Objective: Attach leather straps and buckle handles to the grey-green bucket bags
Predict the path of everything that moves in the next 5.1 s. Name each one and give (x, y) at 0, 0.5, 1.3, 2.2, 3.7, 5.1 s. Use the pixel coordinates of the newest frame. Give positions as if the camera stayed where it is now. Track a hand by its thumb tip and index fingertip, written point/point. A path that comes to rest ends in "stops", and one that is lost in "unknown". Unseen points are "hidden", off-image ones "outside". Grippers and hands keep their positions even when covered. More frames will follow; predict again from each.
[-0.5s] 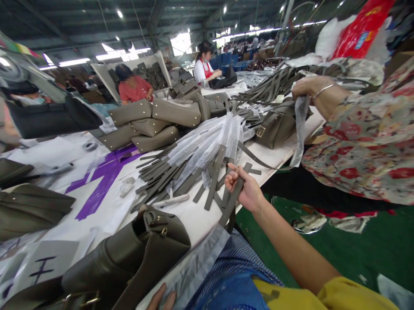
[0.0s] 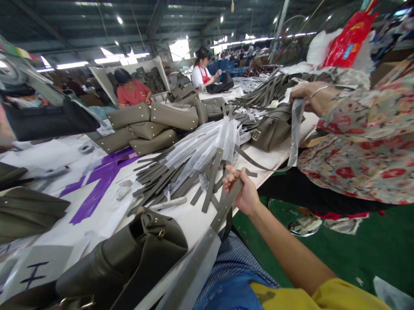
grey-green leather bucket bag: (123, 264) (123, 264) (123, 264) (123, 264) (138, 255) (104, 306)
grey-green leather strap in plastic sleeve: (199, 262) (47, 245) (144, 225) (146, 208) (135, 231) (149, 230)
right hand: (242, 166)/(229, 168) (185, 189)/(175, 191) (179, 197)/(165, 205) (159, 209)/(151, 196) (146, 238)/(142, 224) (138, 238)/(142, 229)

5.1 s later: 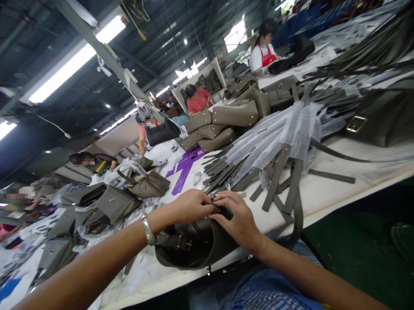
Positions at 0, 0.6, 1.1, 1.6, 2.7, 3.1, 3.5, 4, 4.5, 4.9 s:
grey-green leather bucket bag: (195, 245) (196, 240) (203, 244) (202, 244) (205, 243) (207, 243) (210, 241) (209, 240) (212, 238) (207, 241)
small cream-handled hand tool: (238, 195) (238, 195) (238, 195) (238, 195) (238, 195) (238, 195) (238, 195) (238, 195) (225, 193) (223, 181)
left hand: (211, 208)/(206, 218) (212, 205)/(204, 215) (220, 218)/(220, 204) (218, 221)/(218, 210) (214, 220)/(213, 211) (213, 212)/(209, 207) (217, 208)/(212, 216) (217, 211)/(213, 219) stops
right hand: (212, 213)/(214, 207) (212, 214)/(213, 206) (222, 214)/(216, 206) (216, 213)/(218, 215) (257, 214)/(255, 213) (221, 216)/(221, 212) (222, 212)/(221, 214) (220, 212)/(225, 213) (229, 198)/(227, 194) (227, 188)/(226, 186)

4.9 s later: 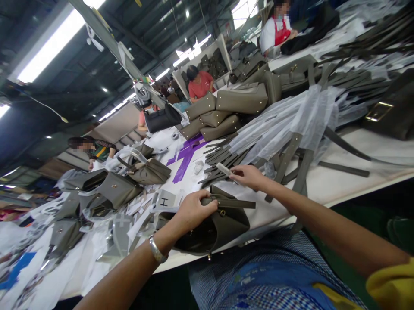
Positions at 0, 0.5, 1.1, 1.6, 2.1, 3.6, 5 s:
grey-green leather bucket bag: (208, 230) (206, 232) (203, 234) (203, 240) (200, 234) (168, 246) (159, 261)
grey-green leather strap in plastic sleeve: (223, 203) (221, 202) (222, 204) (214, 205) (226, 203) (149, 187) (145, 200)
small cream-handled hand tool: (226, 171) (241, 189) (248, 204) (236, 209) (245, 178) hidden hidden
left hand: (216, 201)/(214, 206) (216, 200)/(213, 205) (216, 201)/(211, 206) (216, 202)/(216, 206) (216, 201)/(216, 201) (99, 208)/(110, 200) (109, 225)/(120, 210)
right hand: (229, 178)/(229, 176) (234, 204)/(235, 201) (230, 207)/(233, 215) (223, 213)/(230, 222) (230, 187)/(234, 195) unknown

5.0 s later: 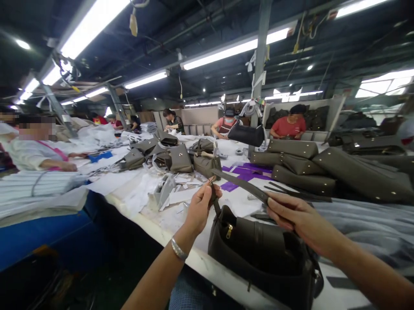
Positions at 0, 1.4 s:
grey-green leather strap in plastic sleeve: (259, 194) (245, 196)
left hand: (211, 186)/(217, 182) (235, 196)/(237, 205)
right hand: (267, 200)/(261, 204) (248, 196)/(240, 191)

